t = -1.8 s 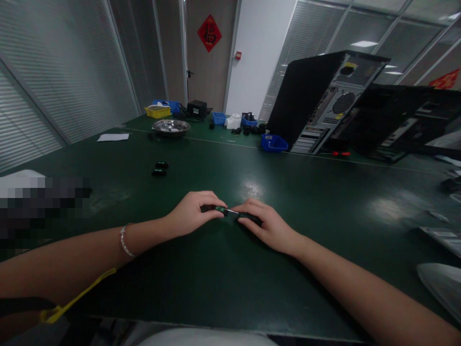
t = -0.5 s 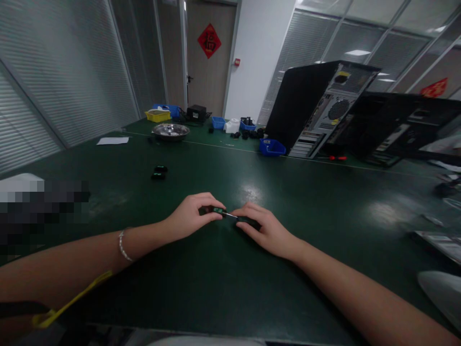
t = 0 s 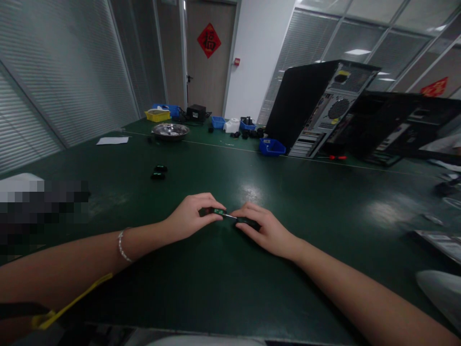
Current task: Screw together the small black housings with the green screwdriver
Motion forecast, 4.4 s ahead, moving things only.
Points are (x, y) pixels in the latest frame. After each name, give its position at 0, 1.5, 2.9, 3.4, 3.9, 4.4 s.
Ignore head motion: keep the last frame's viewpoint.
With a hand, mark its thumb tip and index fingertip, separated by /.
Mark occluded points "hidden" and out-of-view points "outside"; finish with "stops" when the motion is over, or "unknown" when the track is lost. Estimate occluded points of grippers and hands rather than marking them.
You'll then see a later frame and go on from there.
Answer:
right hand: (239, 225)/(230, 219) (239, 227)/(228, 219) (239, 224)/(228, 219) (240, 223)/(229, 215) (240, 223)/(228, 214) (238, 221)/(226, 210)

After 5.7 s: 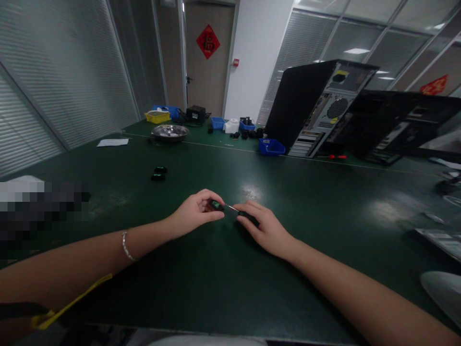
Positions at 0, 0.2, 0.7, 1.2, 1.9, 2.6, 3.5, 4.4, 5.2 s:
green screwdriver: (242, 213) (243, 213) (244, 211) (245, 214) (240, 218) (242, 218) (244, 211) (242, 220) (240, 224)
small black housing: (217, 206) (214, 206) (216, 209) (217, 214) (219, 214) (220, 214) (220, 216) stops
small green circuit board: (216, 204) (216, 205) (217, 209) (217, 212) (219, 212) (219, 211) (220, 214) (219, 215) (220, 218)
left hand: (224, 215)/(224, 207) (223, 214)/(222, 209) (221, 220)/(225, 206) (220, 221)/(225, 209) (221, 217)/(226, 212) (222, 215)/(226, 210) (222, 227)/(229, 202) (221, 222)/(225, 216) (221, 225)/(225, 219)
right hand: (239, 219)/(229, 209) (240, 217)/(230, 208) (241, 215)/(232, 208) (241, 218)/(231, 208) (239, 221)/(227, 212) (239, 220)/(227, 211) (240, 216)/(231, 205) (243, 225)/(230, 218) (240, 227)/(226, 221)

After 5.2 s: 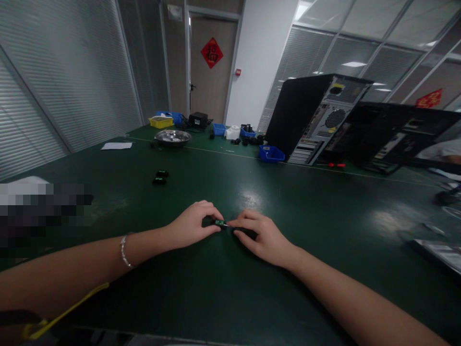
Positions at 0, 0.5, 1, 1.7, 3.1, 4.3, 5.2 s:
green screwdriver: (239, 230) (243, 221) (244, 217) (232, 217) (240, 220) stops
small black housing: (218, 225) (219, 223) (220, 217) (216, 216) (218, 222) (223, 238) (223, 238)
small green circuit board: (219, 223) (218, 223) (218, 225) (217, 230) hidden (227, 230) (228, 228)
left hand: (220, 230)/(224, 224) (220, 232)/(226, 218) (213, 218)/(223, 219) (215, 216)/(219, 211) (218, 224)/(225, 220) (224, 232)/(227, 232) (225, 231)/(228, 223)
right hand: (238, 233)/(225, 226) (240, 225)/(229, 217) (242, 221)/(233, 213) (236, 228)/(224, 220) (233, 230)/(227, 232) (233, 229)/(229, 227) (231, 234)/(231, 220)

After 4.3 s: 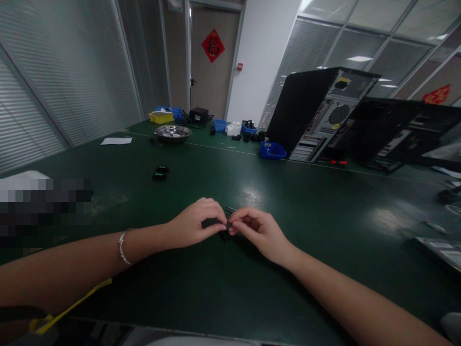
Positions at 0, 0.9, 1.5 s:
left hand: (225, 228)/(228, 228) (225, 227)/(229, 219) (228, 244)/(228, 222)
right hand: (234, 224)/(230, 223) (232, 230)/(232, 216) (227, 235)/(225, 226)

